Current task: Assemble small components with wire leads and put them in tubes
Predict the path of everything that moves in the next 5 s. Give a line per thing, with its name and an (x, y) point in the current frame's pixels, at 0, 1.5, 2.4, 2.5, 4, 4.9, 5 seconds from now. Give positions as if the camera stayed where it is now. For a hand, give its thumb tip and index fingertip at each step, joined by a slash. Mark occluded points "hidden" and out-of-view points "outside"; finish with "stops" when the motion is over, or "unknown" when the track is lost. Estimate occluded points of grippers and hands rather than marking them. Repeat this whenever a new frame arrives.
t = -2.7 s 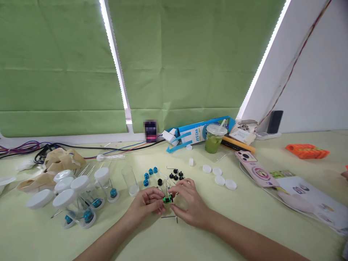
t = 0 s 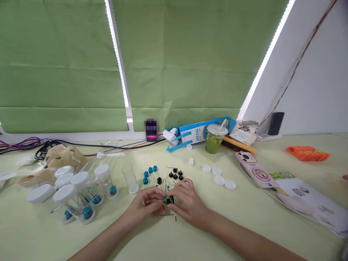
green metal component: (168, 200) hidden (166, 195) (165, 194) hidden (156, 192) (155, 196)
clear plastic tube: (130, 178) (137, 177) (159, 192) (159, 192) (161, 194) (163, 189) (164, 192)
left hand: (164, 200)/(166, 198) (142, 180)/(134, 163) (150, 193)/(163, 185) (150, 192)/(163, 184) (148, 192)/(164, 185) (156, 198)/(158, 184) (157, 201)/(159, 186)
right hand: (171, 204)/(168, 198) (179, 194)/(174, 192) (177, 202)/(171, 199) (176, 199)/(173, 199) (175, 198)/(174, 202) (179, 199)/(171, 190) (178, 202)/(170, 193)

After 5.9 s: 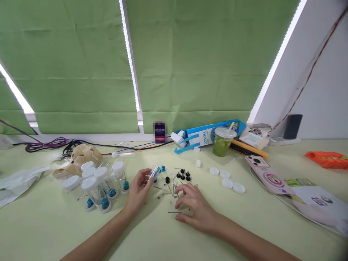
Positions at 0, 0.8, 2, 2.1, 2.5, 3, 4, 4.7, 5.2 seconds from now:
green metal component: (156, 194) (149, 188) (155, 195) (156, 195) (155, 196) (156, 195) (159, 198) (159, 201) (158, 203)
clear plastic tube: (152, 174) (157, 178) (167, 186) (168, 187) (168, 187) (169, 187) (171, 193) (171, 195) (171, 198)
white tube cap: (214, 171) (214, 171) hidden hidden hidden (191, 179) (189, 188) (188, 191) (188, 194)
L-shaped metal hex key: (175, 212) (173, 218) (168, 187) (168, 187) (168, 188) (169, 187) (171, 194) (171, 197) (171, 200)
left hand: (154, 177)/(153, 172) (157, 182)/(157, 174) (163, 195)/(166, 184) (163, 195)/(167, 184) (163, 195)/(167, 184) (163, 195)/(167, 184) (164, 199)/(169, 188) (164, 200)/(170, 190) (165, 203)/(169, 192)
right hand: (179, 218)/(179, 210) (182, 208)/(181, 211) (202, 175)/(198, 166) (206, 176)/(201, 166) (212, 180)/(202, 177) (192, 182)/(191, 178) (189, 193)/(184, 183) (187, 196)/(183, 186) (188, 201)/(182, 188)

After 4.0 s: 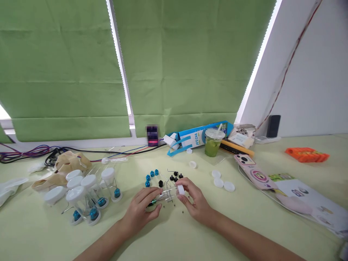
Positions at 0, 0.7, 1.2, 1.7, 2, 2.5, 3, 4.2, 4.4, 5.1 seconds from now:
green metal component: (152, 203) (152, 206) (151, 208) (152, 208) (151, 209) hidden hidden (122, 201) (124, 203) (120, 202)
clear plastic tube: (164, 196) (164, 199) (164, 202) (164, 204) (165, 204) (168, 209) (169, 206) (122, 195) (123, 197) (116, 196)
white tube cap: (181, 190) (180, 193) (180, 196) (181, 200) (182, 202) (187, 208) (186, 204) (122, 181) (122, 185) (107, 174)
L-shaped metal hex key: (164, 197) (164, 200) (163, 203) (165, 204) (166, 205) (169, 211) hidden hidden hidden hidden
left hand: (157, 203)/(162, 192) (158, 204)/(162, 193) (158, 207)/(162, 196) (158, 210)/(162, 198) (159, 210)/(163, 199) unknown
right hand: (181, 195)/(177, 185) (180, 199)/(175, 188) (180, 203)/(175, 190) (181, 207)/(174, 194) (182, 209)/(176, 195) (186, 216)/(178, 199) (183, 214)/(181, 193) (178, 207)/(173, 198) stops

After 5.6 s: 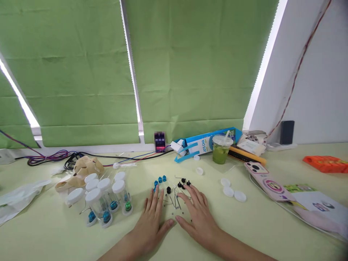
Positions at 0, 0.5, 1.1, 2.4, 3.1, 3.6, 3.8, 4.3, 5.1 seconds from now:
blue metal component: hidden hidden (162, 196) (164, 197) (174, 211) (174, 212) (175, 213) (175, 215) (175, 217)
left hand: (169, 219)/(164, 192) (173, 219)/(173, 192) (164, 203)/(168, 194) (164, 201)/(167, 196) (176, 214)/(180, 210) (176, 216)/(181, 211) (177, 218)/(181, 212) (177, 220)/(178, 212) (177, 225)/(179, 213)
right hand: (180, 216)/(179, 195) (181, 214)/(177, 199) (186, 206)/(179, 205) (187, 201)/(181, 201) (186, 202)/(179, 200) (186, 202)/(179, 198) (188, 198)/(182, 196) (190, 207)/(180, 202) (189, 208)/(182, 195)

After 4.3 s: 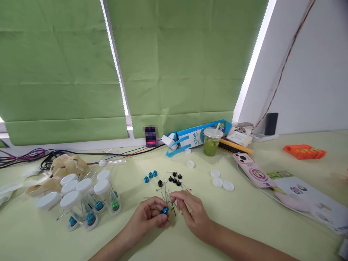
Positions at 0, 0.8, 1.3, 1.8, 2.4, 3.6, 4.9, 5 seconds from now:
blue metal component: (165, 210) (165, 212) (165, 214) (164, 214) (161, 213) (161, 206) (154, 183) (154, 183)
left hand: (166, 216)/(168, 207) (166, 221)/(169, 208) (167, 221)/(169, 209) (166, 223)/(168, 211) (166, 220)/(162, 213) (158, 202)/(163, 205) (154, 182)/(154, 183) (153, 182)/(154, 182)
right hand: (180, 202)/(170, 197) (179, 202)/(171, 191) (179, 202)/(171, 190) (179, 201)/(170, 190) (176, 209)/(166, 200) (188, 186)/(181, 178) (175, 201)/(175, 207) (174, 202)/(176, 208)

